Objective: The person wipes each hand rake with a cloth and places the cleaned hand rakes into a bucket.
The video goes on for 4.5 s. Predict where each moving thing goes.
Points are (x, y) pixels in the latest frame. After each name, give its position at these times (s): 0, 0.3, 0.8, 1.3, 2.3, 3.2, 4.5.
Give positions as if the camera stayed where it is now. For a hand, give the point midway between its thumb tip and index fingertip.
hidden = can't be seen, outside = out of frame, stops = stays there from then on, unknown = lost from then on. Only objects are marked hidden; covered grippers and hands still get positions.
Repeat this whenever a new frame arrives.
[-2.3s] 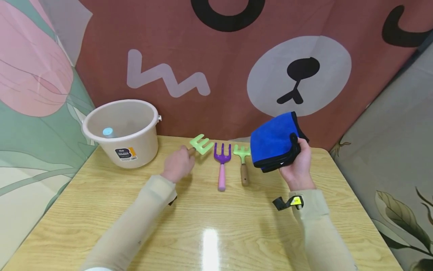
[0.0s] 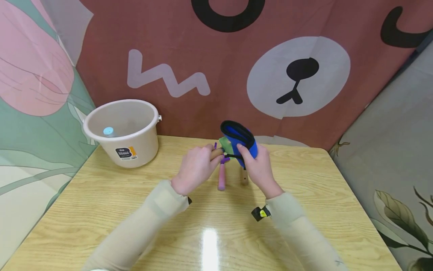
right hand: (240, 145) (231, 146) (238, 143) (246, 147) (233, 144) (228, 144) (236, 139)

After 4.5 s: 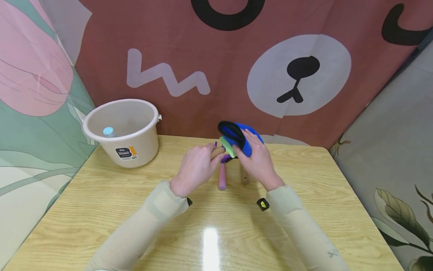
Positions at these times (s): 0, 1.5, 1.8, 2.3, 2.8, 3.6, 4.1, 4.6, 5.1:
folded blue cloth with black trim: (239, 137) (239, 139) (237, 140) (235, 138) (239, 138) (254, 138) (257, 147) (246, 153) (241, 155)
right hand: (237, 138) (235, 141) (230, 145) (228, 144) (235, 140) (254, 139) (265, 135) (262, 137) (255, 141)

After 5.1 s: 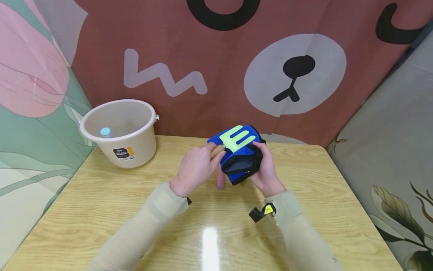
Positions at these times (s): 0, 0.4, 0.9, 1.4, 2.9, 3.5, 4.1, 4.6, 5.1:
folded blue cloth with black trim: (239, 154) (234, 160) (228, 164) (228, 164) (252, 149) (253, 148) (246, 153) (239, 157) (234, 161)
left hand: (226, 152) (226, 152) (227, 151) (227, 152) (226, 160) (225, 161) (226, 163) (226, 160) (228, 158)
right hand: (252, 140) (244, 144) (235, 149) (233, 153) (264, 136) (266, 135) (261, 139) (252, 145) (243, 148)

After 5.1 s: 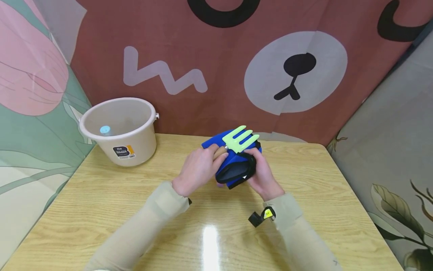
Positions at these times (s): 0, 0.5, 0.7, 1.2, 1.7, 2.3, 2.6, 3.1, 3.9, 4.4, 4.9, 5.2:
light green hand fork with wooden handle: (230, 145) (231, 145) (231, 146) (231, 146) (231, 147) (231, 148) (230, 149) (229, 150) (220, 144) (213, 140) (207, 134) (203, 128)
folded blue cloth with black trim: (234, 160) (229, 165) (228, 165) (229, 163) (235, 159) (241, 154) (245, 151) (254, 147) stops
left hand: (228, 157) (229, 153) (230, 153) (230, 154) (230, 157) (226, 161) (227, 161) (227, 162) (217, 154) (209, 150) (203, 144) (197, 140)
right hand: (243, 147) (234, 156) (233, 156) (237, 153) (246, 145) (257, 141) (260, 141) (264, 140) stops

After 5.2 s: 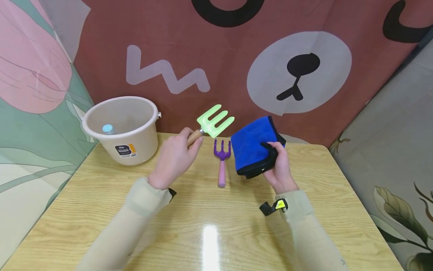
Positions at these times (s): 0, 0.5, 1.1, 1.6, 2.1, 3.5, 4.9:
light green hand fork with wooden handle: (205, 128) (195, 119) (177, 107) (158, 102) (139, 103) (121, 103) (132, 126)
folded blue cloth with black trim: (257, 147) (259, 146) (262, 146) (264, 145) stops
left hand: (200, 140) (187, 128) (170, 115) (154, 111) (133, 107) (109, 105) (125, 121)
right hand: (269, 140) (271, 140) (275, 140) (276, 139) (278, 139) stops

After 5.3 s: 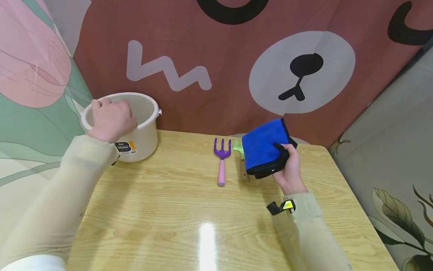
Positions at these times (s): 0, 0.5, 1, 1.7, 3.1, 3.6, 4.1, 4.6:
left hand: (128, 118) (132, 122) (132, 124) (137, 123) (148, 100) (163, 109) (180, 128) (192, 140)

